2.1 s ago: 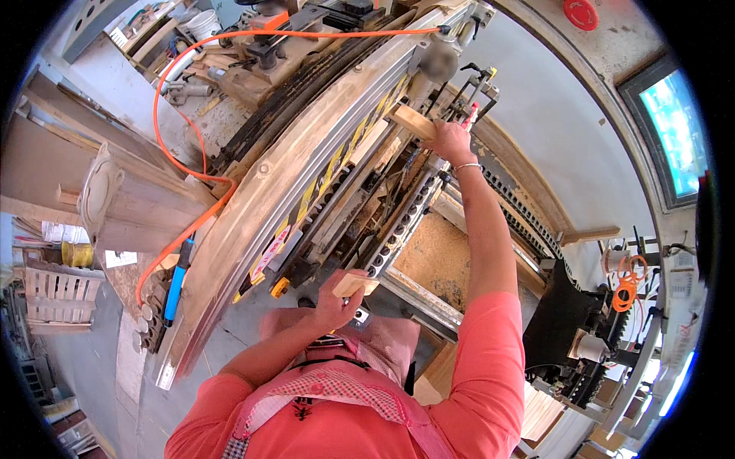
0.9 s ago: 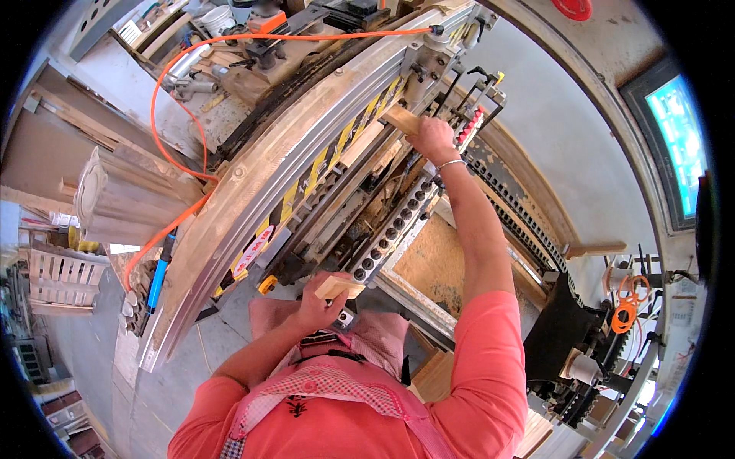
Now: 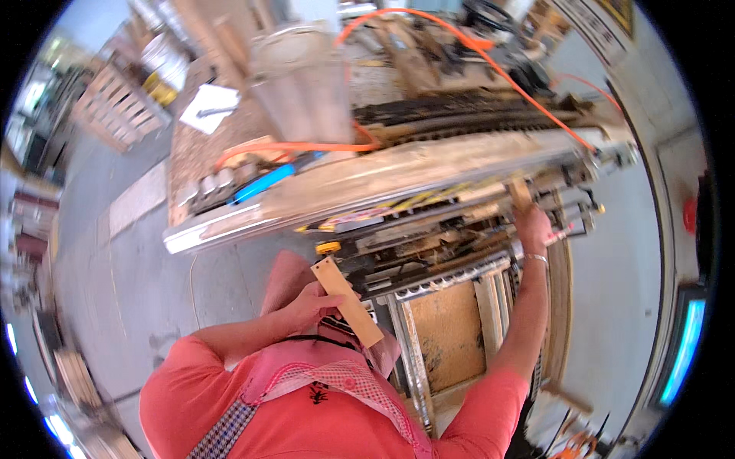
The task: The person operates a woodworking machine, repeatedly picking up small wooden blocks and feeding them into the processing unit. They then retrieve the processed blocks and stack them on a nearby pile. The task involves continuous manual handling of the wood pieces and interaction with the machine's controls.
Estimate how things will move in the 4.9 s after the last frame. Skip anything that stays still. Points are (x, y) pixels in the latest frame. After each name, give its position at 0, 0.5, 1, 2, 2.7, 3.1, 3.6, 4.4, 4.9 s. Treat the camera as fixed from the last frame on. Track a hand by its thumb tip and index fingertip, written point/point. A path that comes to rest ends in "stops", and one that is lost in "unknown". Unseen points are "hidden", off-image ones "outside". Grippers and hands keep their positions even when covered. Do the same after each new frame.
small wooden block: (347, 302) (288, 271) (237, 196) (247, 190) hidden hidden hidden hidden hidden
small wooden block: (524, 201) (523, 202) (524, 223) (524, 223) (524, 223) (524, 223) (521, 206) (513, 204) (514, 204)
left hand: (343, 296)/(350, 288) (267, 259)/(267, 248) (229, 191)/(230, 187) (231, 205)/(229, 201) (284, 252)/(285, 238) (341, 290)/(350, 274) (378, 296)/(394, 282) stops
right hand: (514, 208)/(528, 212) (519, 207)/(534, 206) (498, 260)/(509, 248) (88, 278)/(75, 267) outside outside (514, 219)/(529, 214) (507, 220)/(520, 219) (508, 219)/(521, 218)

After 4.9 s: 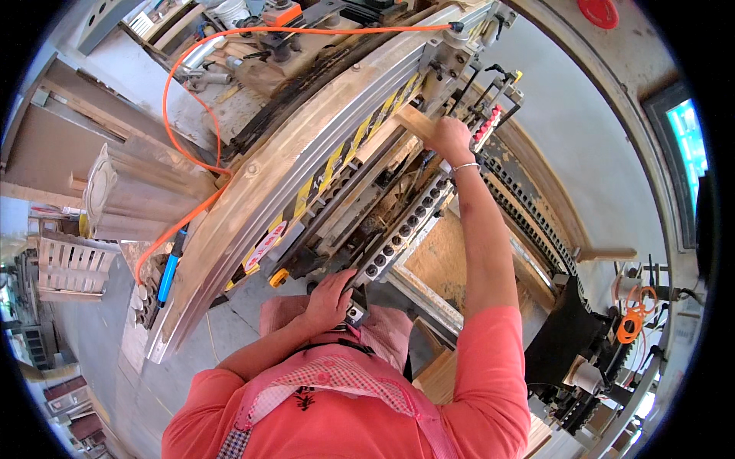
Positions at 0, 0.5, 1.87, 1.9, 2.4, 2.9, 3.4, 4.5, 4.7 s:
small wooden block: hidden hidden hidden hidden hidden (406, 444) (406, 439) (477, 277) (451, 168)
left hand: (350, 292)/(352, 271) (348, 292)/(352, 271) (342, 290)/(346, 271) (342, 290)/(346, 270) (346, 276)/(351, 255) (351, 267)/(356, 247) (351, 265)/(356, 245) (354, 282)/(358, 261) (349, 286)/(353, 266)
right hand: (427, 144)/(440, 135) (426, 144)/(439, 135) (422, 140)/(427, 132) (421, 139)/(426, 132) (419, 289)/(437, 285) (400, 444)/(405, 448) (391, 442)/(401, 448) (475, 304)/(495, 287) (459, 192)/(470, 172)

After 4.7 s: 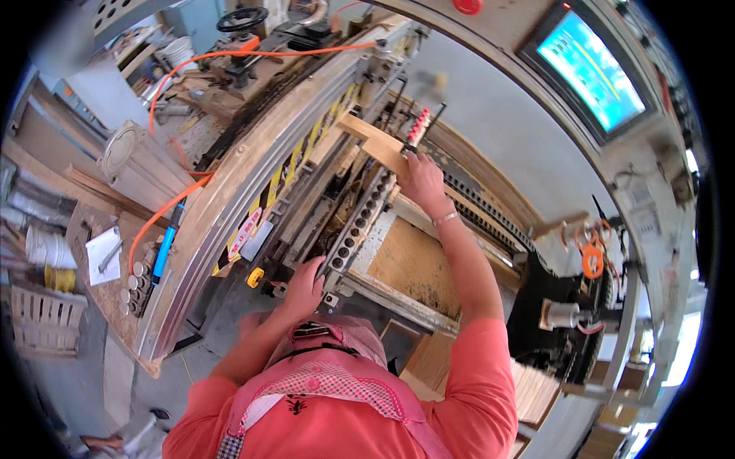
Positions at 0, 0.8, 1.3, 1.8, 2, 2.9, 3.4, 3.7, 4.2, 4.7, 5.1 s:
small wooden block: (370, 132) (374, 142) (337, 243) (308, 283) (316, 285) (316, 284) (316, 283) stops
small wooden block: (390, 158) (382, 138) (359, 201) (368, 132) (364, 136) stops
left hand: (320, 278)/(321, 258) (324, 267)/(314, 245) (341, 244)/(340, 238) (319, 279)/(313, 276) (326, 284)/(318, 280) (326, 286)/(318, 278) (326, 286)/(318, 280) stops
right hand: (401, 176)/(407, 158) (396, 161)/(400, 149) (379, 224)/(380, 210) (376, 148)/(384, 137) (371, 150)/(378, 140) (367, 146)/(379, 138) (366, 147)/(376, 138) stops

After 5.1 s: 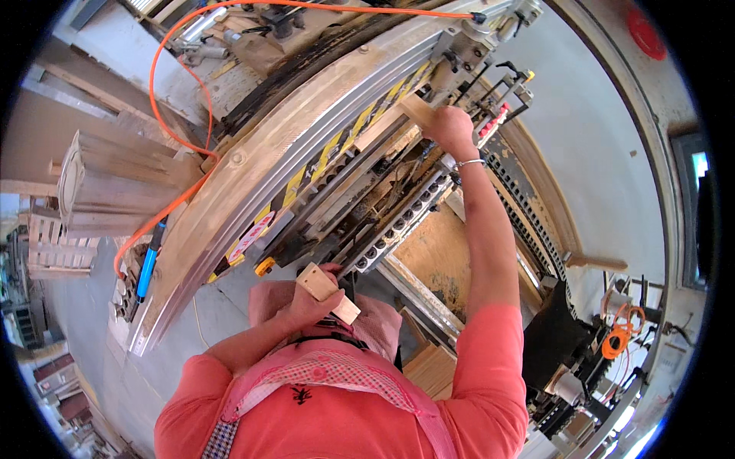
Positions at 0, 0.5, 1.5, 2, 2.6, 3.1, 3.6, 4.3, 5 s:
small wooden block: (327, 294) (329, 297) (312, 306) (185, 311) (183, 248) (185, 244) (166, 241) hidden hidden
small wooden block: (425, 117) (423, 115) (428, 115) (448, 135) hidden hidden (437, 129) (431, 119) (435, 116)
left hand: (341, 292)/(335, 285) (342, 293)/(334, 284) (344, 284)/(337, 268) (195, 291)/(198, 286) (184, 237)/(186, 235) (186, 233)/(192, 231) (226, 288)/(226, 282) (339, 284)/(337, 265) (337, 286)/(334, 268)
right hand: (428, 131)/(439, 125) (425, 130)/(437, 123) (432, 124)/(443, 115) (452, 155)/(461, 144) (449, 273)/(453, 267) (447, 302)/(455, 298) (458, 196)/(469, 187) (434, 134)/(448, 124) (436, 132)/(452, 125)

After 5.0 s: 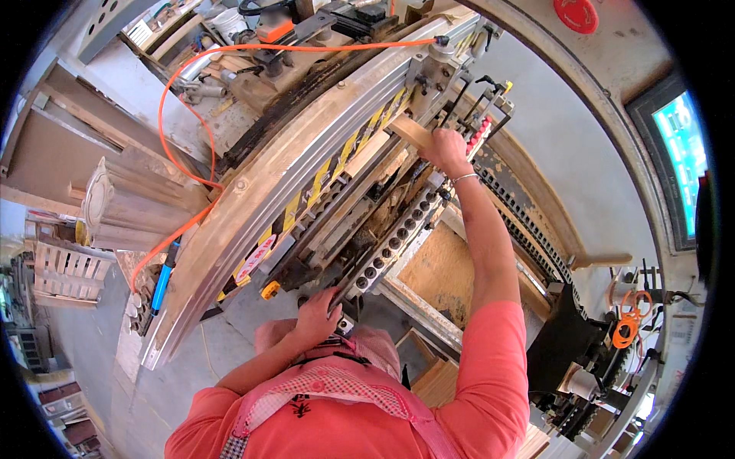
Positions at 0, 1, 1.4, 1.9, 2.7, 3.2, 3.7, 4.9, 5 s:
small wooden block: hidden hidden hidden hidden (408, 457) (408, 454) (404, 444) (416, 129) (416, 130)
left hand: (340, 306)/(336, 289) (326, 304)/(324, 289) (329, 305)/(325, 288) (336, 293)/(338, 271) (335, 276)/(341, 255) (336, 277)/(341, 255) (339, 281)/(344, 259) (334, 308)/(338, 285) (335, 308)/(338, 285)
right hand: (421, 153)/(436, 144) (416, 151)/(422, 146) (414, 148)/(420, 142) (408, 196)/(425, 180) (398, 458)/outside (395, 457)/outside (390, 450)/(404, 455) (424, 152)/(434, 138) (424, 153)/(434, 139)

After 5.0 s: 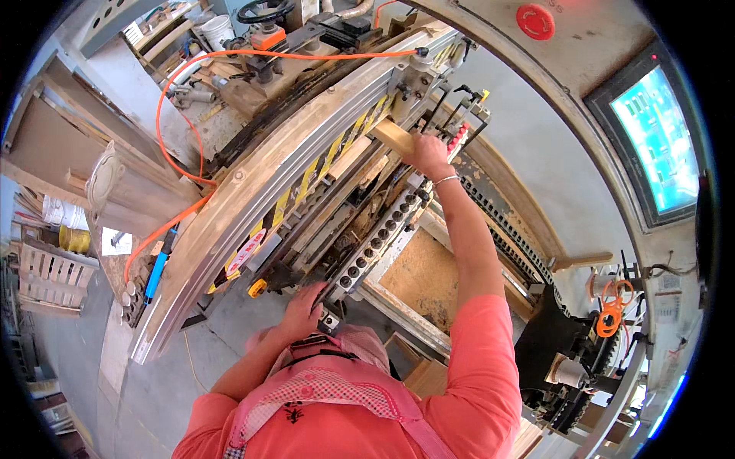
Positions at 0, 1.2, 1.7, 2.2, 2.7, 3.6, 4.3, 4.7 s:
small wooden block: (401, 146) (329, 290) (330, 292) (330, 293) (333, 298) (333, 298) (315, 301) (263, 321)
left hand: (320, 306)/(323, 283) (336, 293)/(334, 278) (336, 297)/(333, 280) (337, 299)/(337, 283) (341, 301)/(340, 287) (339, 301)/(339, 287) (314, 306)/(314, 296) (258, 322)/(255, 314)
right hand: (406, 158)/(416, 145) (413, 173)/(425, 159) (404, 159)/(419, 149) (406, 157)/(419, 150) (405, 159)/(419, 153) (394, 153)/(413, 145) (398, 150)/(413, 144) (401, 146)/(418, 140)

